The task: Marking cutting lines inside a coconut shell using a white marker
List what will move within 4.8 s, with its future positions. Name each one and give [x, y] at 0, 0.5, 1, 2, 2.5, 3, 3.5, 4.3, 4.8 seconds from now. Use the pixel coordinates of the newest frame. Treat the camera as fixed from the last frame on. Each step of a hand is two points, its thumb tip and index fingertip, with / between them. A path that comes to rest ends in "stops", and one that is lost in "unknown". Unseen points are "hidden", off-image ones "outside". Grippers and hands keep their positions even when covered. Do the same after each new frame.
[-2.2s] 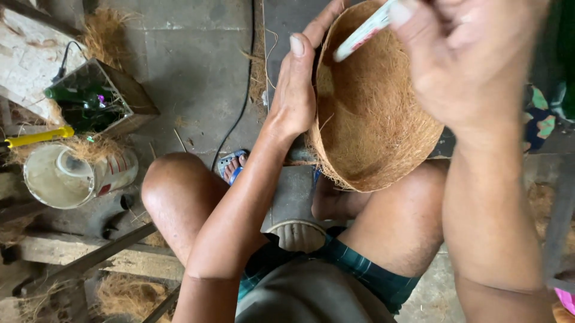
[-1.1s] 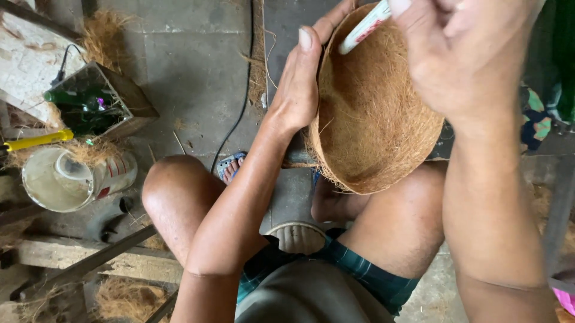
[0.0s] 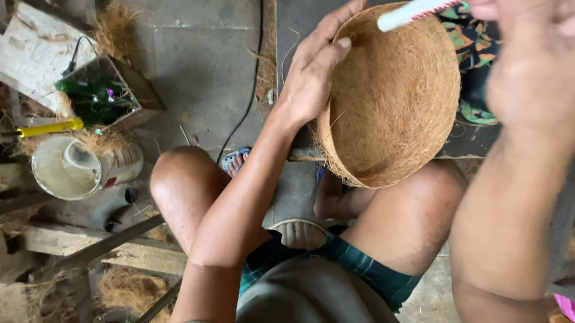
brown coconut fiber bowl: [388, 97] [376, 107] [372, 107] [371, 103] [367, 107] [367, 109] [375, 102] [383, 99] [387, 98]
white marker with black cap: [433, 4] [375, 25] [357, 24] [367, 42] [334, 29] [336, 31] [422, 111] [331, 44] [325, 56]
left hand: [343, 46]/[359, 4] [305, 35]/[338, 7] [310, 31]/[360, 7] [273, 55]/[300, 18] [287, 31]/[342, 8] [286, 32]/[340, 9] [283, 33]/[336, 5] [311, 51]/[334, 27] [308, 52]/[332, 27]
right hand: outside/[473, 1] [382, 13]/outside [358, 12]/[380, 13] [369, 24]/[385, 5] [333, 19]/[347, 15] [342, 24]/[349, 11] [441, 97]/[453, 78] [334, 39]/[338, 23] [323, 50]/[330, 40]

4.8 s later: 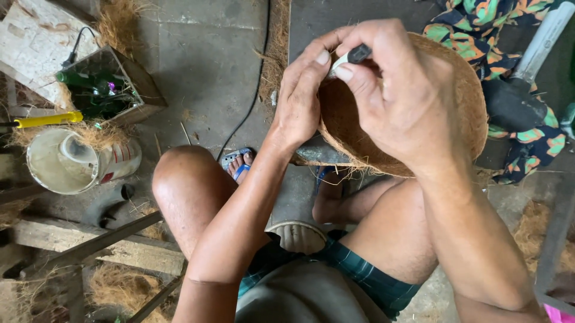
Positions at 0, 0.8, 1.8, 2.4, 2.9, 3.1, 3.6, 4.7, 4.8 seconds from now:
brown coconut fiber bowl: [402, 106] [401, 106] [405, 109] [401, 124] [399, 123] [400, 121] [392, 116] stops
white marker with black cap: [346, 62] [387, 48] [461, 57] [358, 76] [355, 79] [471, 68] [410, 58] [384, 68] [372, 73]
left hand: [325, 56]/[350, 32] [309, 52]/[349, 27] [324, 68]/[343, 29] [311, 76]/[353, 53] [310, 74]/[350, 51] [338, 93]/[348, 46] [306, 104]/[316, 62] [299, 81]/[345, 47] [301, 81]/[347, 48]
right hand: [345, 56]/[352, 45] [392, 31]/[411, 17] [480, 36]/[506, 21] [362, 69]/[373, 52] [358, 72]/[369, 58] [477, 60]/[500, 45] [414, 40]/[436, 24] [381, 56]/[405, 42] [373, 58]/[396, 44]

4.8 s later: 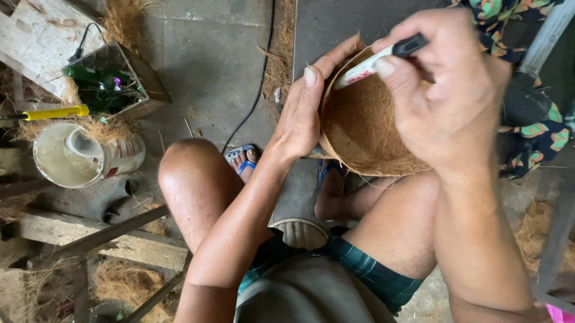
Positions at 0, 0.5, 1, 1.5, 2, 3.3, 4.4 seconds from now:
brown coconut fiber bowl: [395, 109] [404, 105] [416, 106] [405, 104] [407, 104] [403, 104] [376, 121]
white marker with black cap: [379, 63] [421, 78] [404, 72] [386, 66] hidden [474, 29] [380, 52]
left hand: [310, 70]/[354, 40] [313, 78]/[348, 43] [358, 170]/[333, 86] [357, 176]/[326, 86] [372, 181]/[372, 162] outside/[441, 0] [340, 56]/[383, 32]
right hand: [381, 48]/[404, 33] [440, 70]/[443, 58] unknown

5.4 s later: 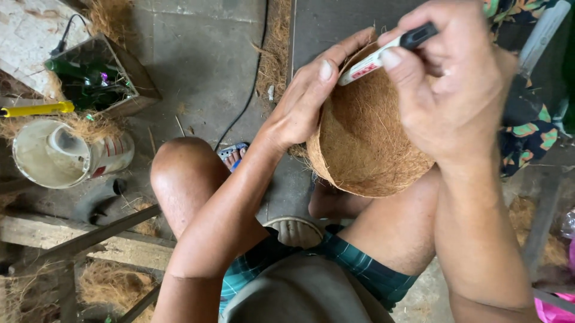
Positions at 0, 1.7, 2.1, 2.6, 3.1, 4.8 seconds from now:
brown coconut fiber bowl: [377, 121] [392, 122] [391, 125] [400, 125] [397, 125] [382, 93]
white marker with black cap: [386, 55] hidden [409, 46] [475, 27] outside [501, 128]
left hand: [332, 66]/[369, 33] [264, 69]/[328, 22] [345, 38]/[391, 26] [339, 57]/[377, 29] [340, 120]/[333, 69] [354, 161]/[293, 111]

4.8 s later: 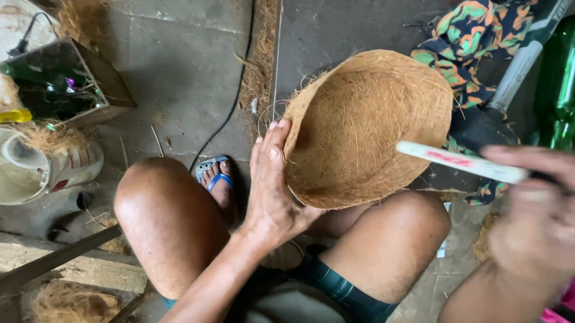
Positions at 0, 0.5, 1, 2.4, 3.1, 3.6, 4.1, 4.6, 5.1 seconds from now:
brown coconut fiber bowl: [367, 128] [358, 117] [359, 121] [390, 111] [394, 116] [400, 112] [392, 113] [387, 121] [371, 133]
white marker with black cap: [481, 167] [487, 217] hidden hidden [347, 60] [350, 71] [540, 161] [423, 193] [403, 206]
left hand: [337, 195]/[274, 148] [370, 208]/[384, 181] [314, 150]/[307, 146] [320, 78]/[337, 28] [328, 85]/[348, 21] [323, 83]/[341, 25] [353, 178]/[310, 114] [339, 192]/[295, 124] [314, 205]/[262, 138]
right hand: [518, 189]/[503, 160] [509, 155]/[509, 129] unknown

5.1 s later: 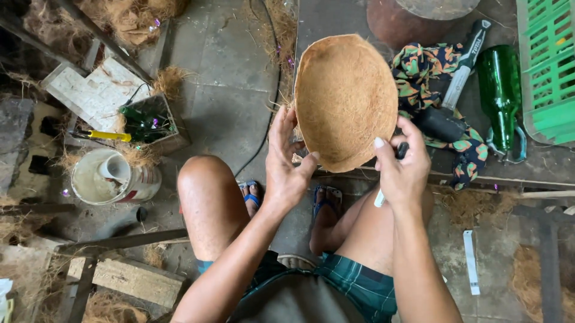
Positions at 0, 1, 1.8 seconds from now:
white marker with black cap: [389, 178] [426, 104] [416, 105]
left hand: [315, 155]/[281, 108] [344, 174]/[301, 122] [342, 169]/[301, 117]
right hand: [380, 140]/[397, 118] [450, 69]/[458, 59] [499, 106]/[500, 103]

